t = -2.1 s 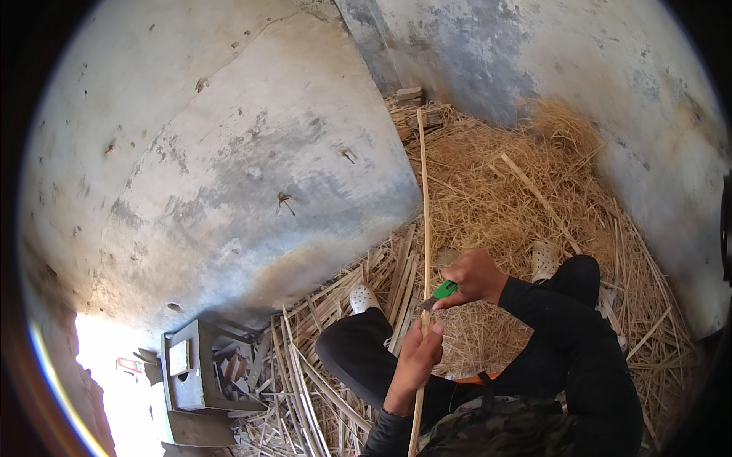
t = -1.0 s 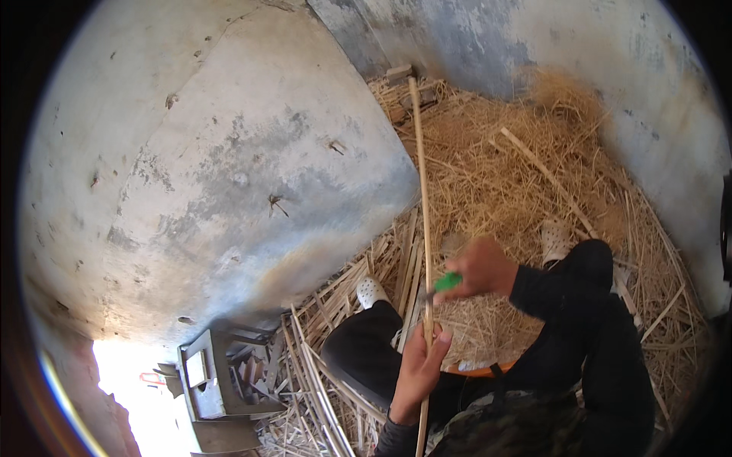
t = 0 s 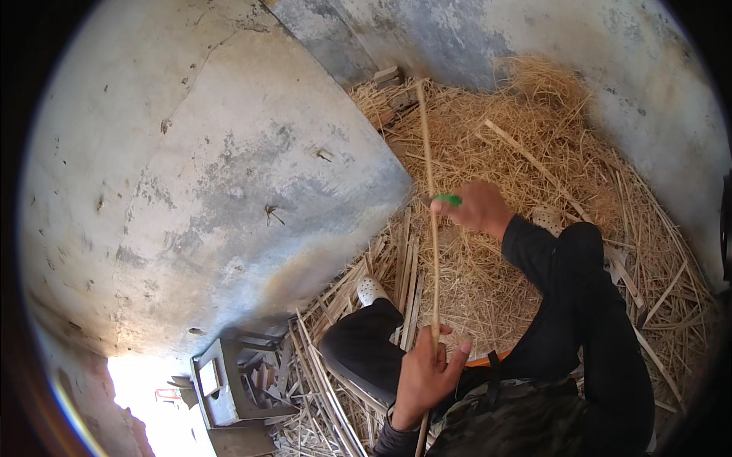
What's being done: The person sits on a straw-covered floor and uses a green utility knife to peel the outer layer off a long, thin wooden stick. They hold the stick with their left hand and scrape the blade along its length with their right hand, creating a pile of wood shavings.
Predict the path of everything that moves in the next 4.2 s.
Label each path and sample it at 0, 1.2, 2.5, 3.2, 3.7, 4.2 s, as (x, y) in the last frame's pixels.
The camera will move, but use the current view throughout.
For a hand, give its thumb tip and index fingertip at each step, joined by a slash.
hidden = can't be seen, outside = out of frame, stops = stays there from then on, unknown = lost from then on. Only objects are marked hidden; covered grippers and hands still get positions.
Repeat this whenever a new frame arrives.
long thin bamboo stick: (436, 274) (436, 290) (441, 296) (418, 274) (418, 281) (429, 277)
green utility knife: (448, 200) (451, 226) (461, 197) (438, 251) (441, 228) (445, 241)
left hand: (463, 337)/(443, 331) (441, 338)/(431, 340) (442, 351)/(437, 351) (430, 331)/(429, 331) (427, 340)/(424, 341) (438, 347)/(433, 348)
right hand: (429, 230)/(464, 231) (434, 253)/(470, 248) (448, 204)/(482, 212) (427, 261)/(460, 243) (428, 255)/(463, 245) (436, 249)/(466, 237)

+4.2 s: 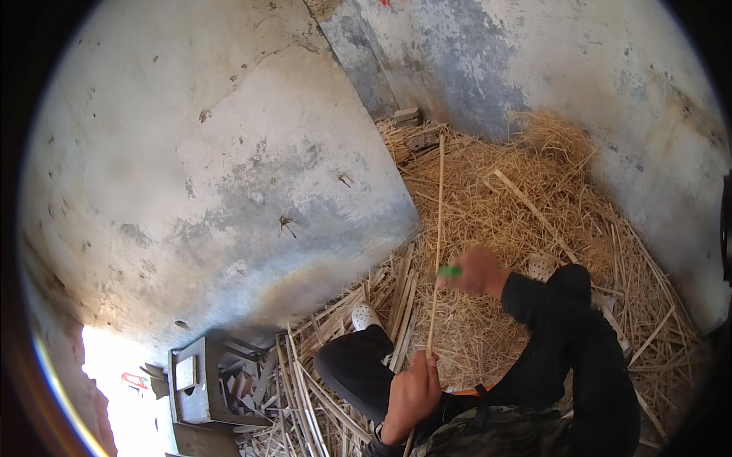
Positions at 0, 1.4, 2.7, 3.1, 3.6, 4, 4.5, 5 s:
long thin bamboo stick: (435, 299) (365, 177) (406, 286) (427, 290) (437, 298) (437, 301) (393, 292) (428, 293)
green utility knife: (450, 272) (479, 229) (482, 238) (460, 266) (460, 260) (461, 253) (522, 180) (558, 299)
left hand: (436, 362)/(431, 364) (395, 203)/(402, 186) (406, 304)/(418, 299) (421, 303)/(431, 307) (433, 307)/(439, 313) (435, 308)/(439, 313) (397, 327)/(406, 331) (425, 313)/(426, 318)
right hand: (442, 278)/(468, 272) (456, 247)/(469, 249) (459, 253)/(470, 245) (439, 287)/(465, 274) (446, 278)/(471, 256) (454, 268)/(470, 242) (528, 188)/(539, 197) (546, 371)/(549, 373)

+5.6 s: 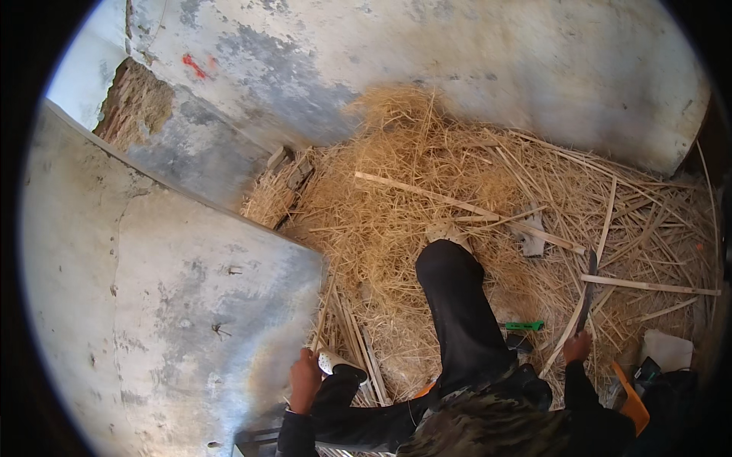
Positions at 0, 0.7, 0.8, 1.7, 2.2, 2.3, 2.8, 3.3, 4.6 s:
long thin bamboo stick: (315, 348) (268, 378) (264, 371) (255, 280) (251, 250) (246, 249) (242, 256) (233, 257) (234, 262)
long machete with gray handle: (587, 299) (589, 309) (584, 305) (339, 300) (352, 293) (349, 291) (358, 299) (359, 298) (318, 286)
left hand: (318, 355)/(312, 356) (285, 355)/(284, 355) (288, 346)/(287, 346) (302, 281)/(303, 284) (302, 264)/(301, 264) (287, 253)/(284, 246) (229, 254)/(248, 248) (225, 262)/(248, 260) (224, 267)/(247, 267)
right hand: (567, 340)/(580, 333) (577, 330)/(578, 332) (573, 324)/(570, 333) (361, 339)/(367, 340) (373, 331)/(376, 332) (372, 330)/(376, 332) (374, 330)/(379, 330) (373, 329)/(378, 327) (344, 323)/(344, 317)

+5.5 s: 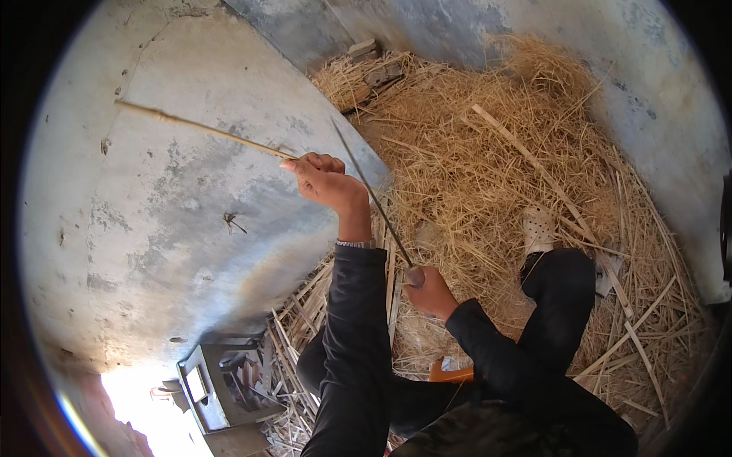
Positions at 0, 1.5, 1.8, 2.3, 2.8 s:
long thin bamboo stick: (297, 160) (308, 215) (306, 232) (319, 184) (305, 199)
long machete with gray handle: (383, 215) (409, 283) (390, 239) (398, 235) (390, 235)
left hand: (280, 165)/(316, 175) (293, 206)/(326, 217) (301, 220)/(331, 224) (312, 177)/(344, 200) (299, 190)/(335, 205)
right hand: (413, 286)/(414, 285) (404, 302)/(404, 296) (401, 294)/(405, 291) stops

